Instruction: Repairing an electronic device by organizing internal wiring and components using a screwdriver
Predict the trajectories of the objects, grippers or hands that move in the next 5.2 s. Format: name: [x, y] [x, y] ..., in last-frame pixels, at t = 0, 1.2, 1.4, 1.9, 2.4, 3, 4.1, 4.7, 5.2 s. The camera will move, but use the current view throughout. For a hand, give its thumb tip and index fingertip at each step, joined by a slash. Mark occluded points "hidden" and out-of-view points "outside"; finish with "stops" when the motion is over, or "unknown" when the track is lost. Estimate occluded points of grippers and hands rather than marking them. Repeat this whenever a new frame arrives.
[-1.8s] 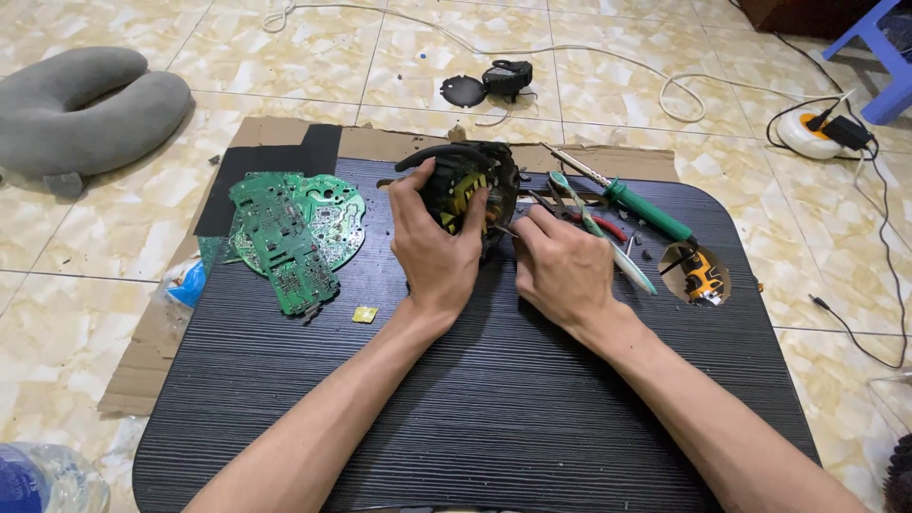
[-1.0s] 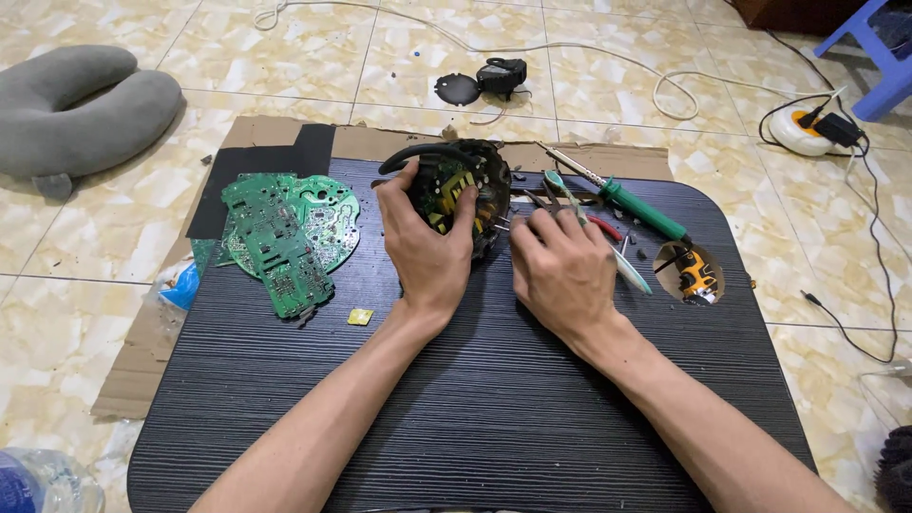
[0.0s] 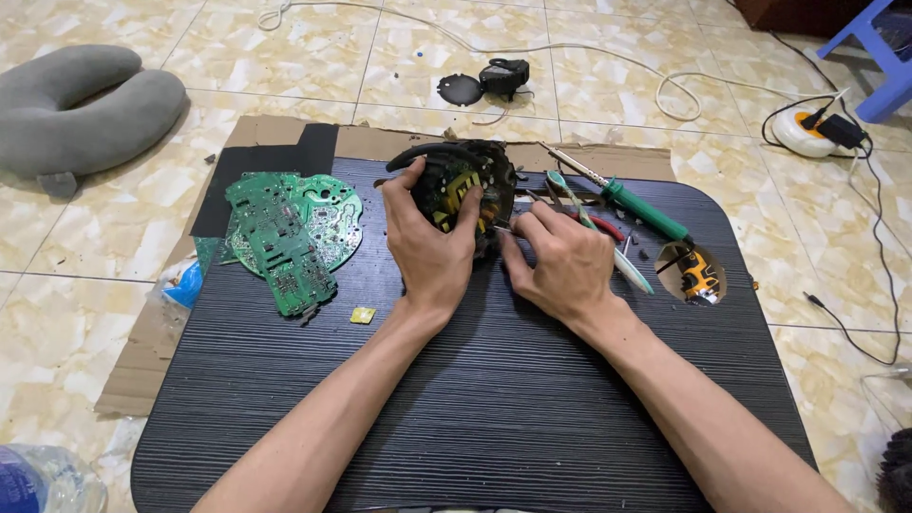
round black device housing with circuit board and cable: [463, 192] [447, 192] [452, 191] [444, 190] [450, 190] [454, 189] [445, 190] [447, 191] [464, 191]
metal tweezers with black grip: [513, 234] [507, 228] [503, 229] [508, 229] [488, 242] hidden [497, 243] [492, 242] [514, 242]
left hand: [477, 189]/[419, 164] [452, 181]/[391, 172] [461, 178]/[398, 165] [450, 179]/[389, 173] [450, 178]/[403, 157] [450, 180]/[406, 156] [435, 180]/[387, 168] [437, 180]/[391, 167] [475, 179]/[418, 146]
right hand: [504, 236]/[515, 235] [511, 234]/[508, 226] [511, 232]/[508, 234] [510, 232]/[505, 228] [496, 247]/[492, 248] [500, 263]/[487, 251] [496, 252]/[498, 245] [504, 247]/[505, 256] [520, 243]/[513, 240]

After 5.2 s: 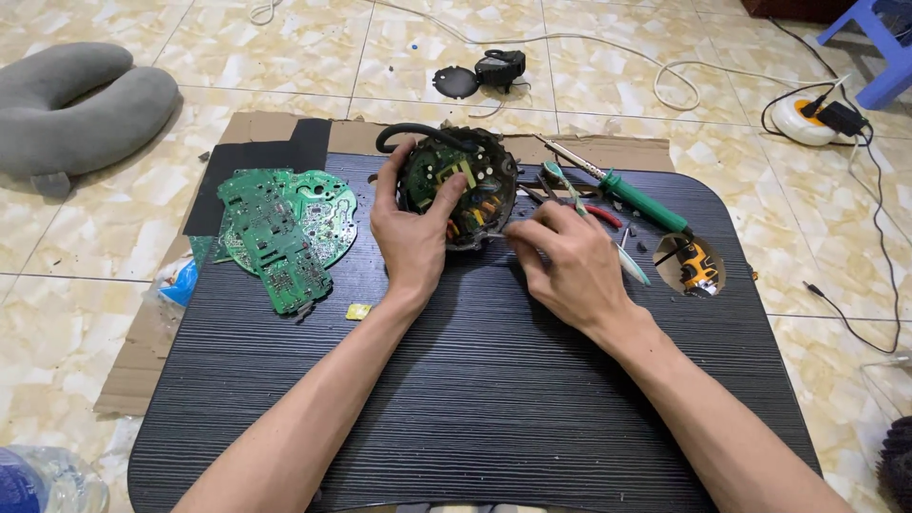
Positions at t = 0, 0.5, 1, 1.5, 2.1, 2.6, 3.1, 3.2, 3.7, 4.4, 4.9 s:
metal tweezers with black grip: [509, 237] [516, 236] [510, 237] [498, 242] [491, 240] hidden hidden hidden [485, 238] [492, 237] [484, 238]
left hand: [468, 173]/[409, 140] [474, 176]/[416, 139] [471, 176]/[413, 145] [472, 179]/[420, 151] [453, 177]/[403, 153] [461, 181]/[415, 153] [455, 179]/[407, 153] [452, 178]/[405, 153] [447, 174]/[398, 153] [437, 172]/[386, 159] [438, 173]/[388, 161]
right hand: [515, 237]/[508, 234] [515, 242]/[511, 231] [520, 233]/[511, 233] [518, 238]/[503, 237] [504, 240]/[493, 232] [501, 243]/[489, 233] [496, 240]/[483, 234] [498, 238]/[483, 234] stops

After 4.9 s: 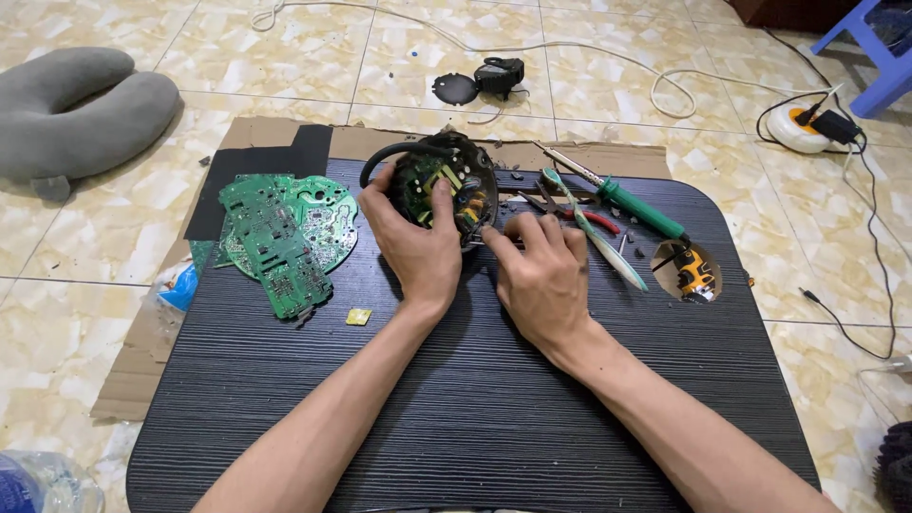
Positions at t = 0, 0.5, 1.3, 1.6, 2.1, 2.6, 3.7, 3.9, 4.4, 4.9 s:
metal tweezers with black grip: [483, 244] [498, 249] [504, 247] [524, 212] [512, 208] [514, 228] [512, 227] [529, 231] [544, 253] [532, 230]
left hand: [439, 179]/[389, 167] [441, 182]/[392, 165] [430, 182]/[380, 172] [427, 183]/[377, 175] [424, 182]/[378, 175] [428, 184]/[379, 177] [380, 195]/[369, 180] stops
right hand: [501, 240]/[485, 234] [488, 255]/[490, 240] [499, 248]/[493, 242] [523, 215]/[520, 208] [521, 217]/[515, 209] [517, 237]/[512, 224] [506, 172]/[506, 172] [540, 166]/[540, 167] [550, 189]/[546, 194] [514, 155]/[510, 154]

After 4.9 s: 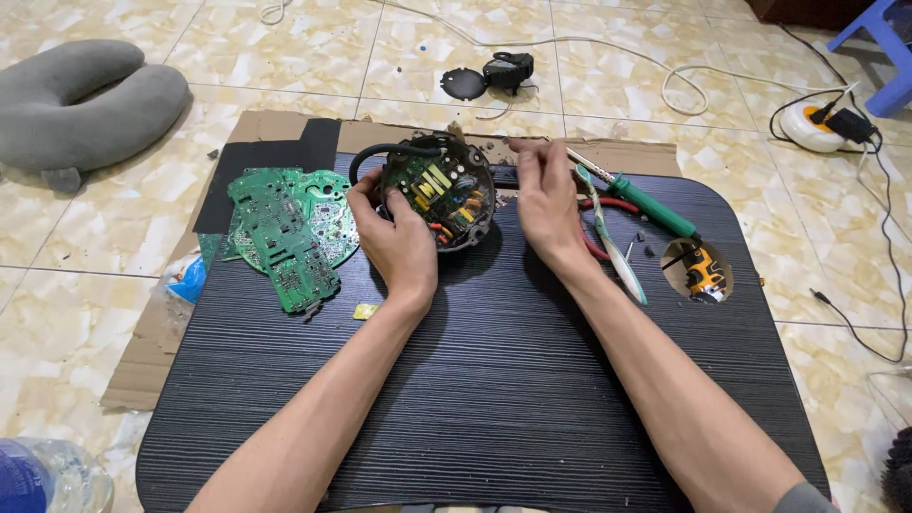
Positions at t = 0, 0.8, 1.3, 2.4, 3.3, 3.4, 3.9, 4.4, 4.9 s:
round black device housing with circuit board and cable: [439, 192] [442, 193] [449, 195] [473, 196] [478, 204] stops
metal tweezers with black grip: [541, 227] [521, 185] [518, 206] [543, 202] [532, 206] stops
left hand: [388, 195]/[375, 174] [395, 193]/[382, 173] [442, 181]/[395, 162] [472, 218]/[432, 153] [486, 224]/[444, 173] [485, 221]/[441, 177] [495, 223]/[459, 182] [489, 226]/[448, 170] [481, 218]/[441, 184]
right hand: [524, 151]/[520, 150] [517, 176]/[514, 179] [528, 208]/[519, 203] [548, 213]/[549, 218] [527, 216]/[532, 222] [523, 216]/[529, 220] [533, 217]/[541, 225] [528, 213]/[535, 220] [524, 214]/[534, 218]

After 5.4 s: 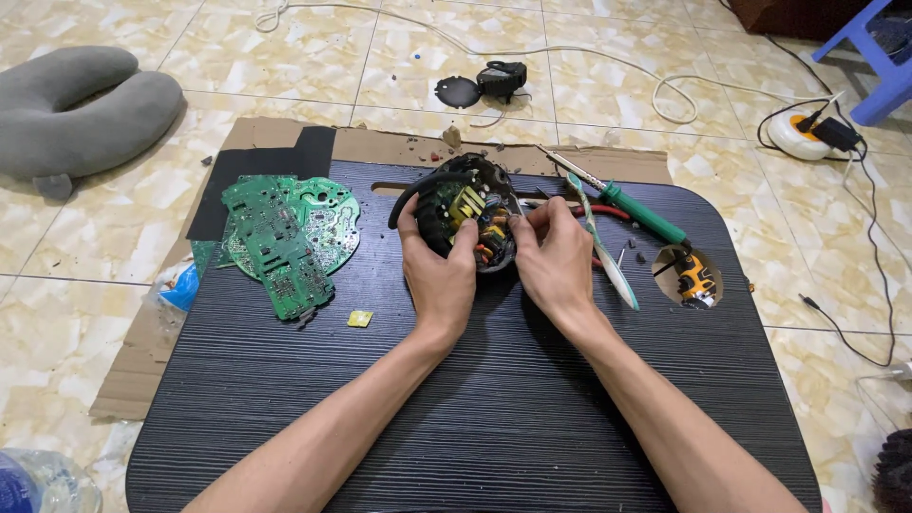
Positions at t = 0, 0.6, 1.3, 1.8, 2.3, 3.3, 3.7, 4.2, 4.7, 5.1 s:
metal tweezers with black grip: [522, 214] [529, 216] [522, 222] [531, 230] [522, 226] [535, 197] [516, 218] [523, 210] [516, 217] [518, 209]
left hand: [472, 223]/[420, 195] [454, 210]/[425, 181] [439, 192]/[425, 175] [454, 220]/[431, 187] [463, 239]/[445, 190] [431, 225]/[405, 190] [435, 222]/[407, 185] [441, 224]/[418, 194] stops
right hand: [515, 220]/[524, 226] [534, 222]/[532, 221] [534, 227]/[526, 234] [524, 232]/[527, 220] [523, 227]/[529, 236] [530, 197]/[535, 198] [512, 227]/[521, 225] [525, 218]/[526, 224] [517, 229]/[524, 226] [521, 220]/[522, 222]

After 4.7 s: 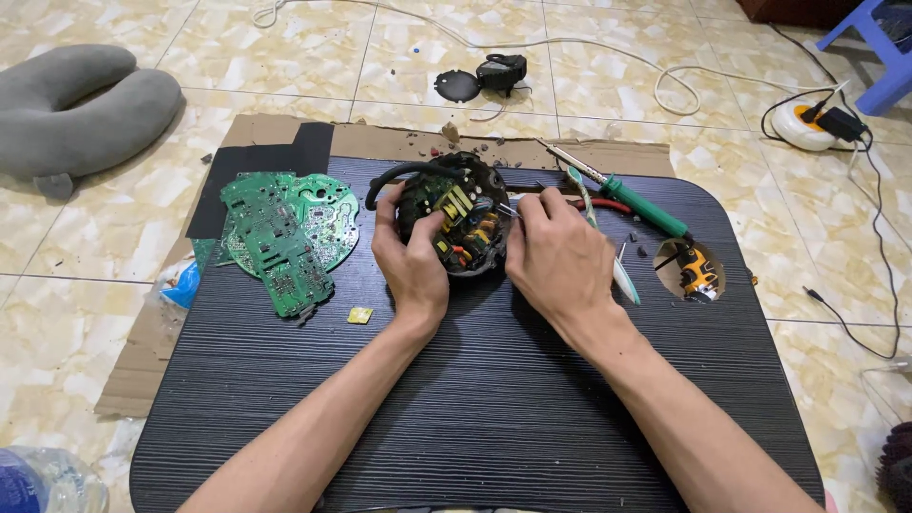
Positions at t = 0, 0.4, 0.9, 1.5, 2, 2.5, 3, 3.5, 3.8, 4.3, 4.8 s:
metal tweezers with black grip: [516, 212] [517, 204] [511, 215] [535, 198] [524, 220] stops
left hand: [437, 214]/[414, 184] [439, 215]/[415, 186] [433, 210]/[409, 184] [418, 205]/[401, 186] [422, 203]/[401, 182] [439, 199]/[416, 170] [449, 217]/[424, 179] stops
right hand: [516, 224]/[524, 221] [520, 215]/[521, 217] [511, 227]/[517, 223] [536, 207]/[537, 204] [522, 224]/[524, 219] [525, 222]/[525, 219] [522, 222]/[523, 219] [521, 224]/[519, 222] [524, 224]/[526, 219] [519, 226]/[518, 219] [525, 230]/[518, 222]

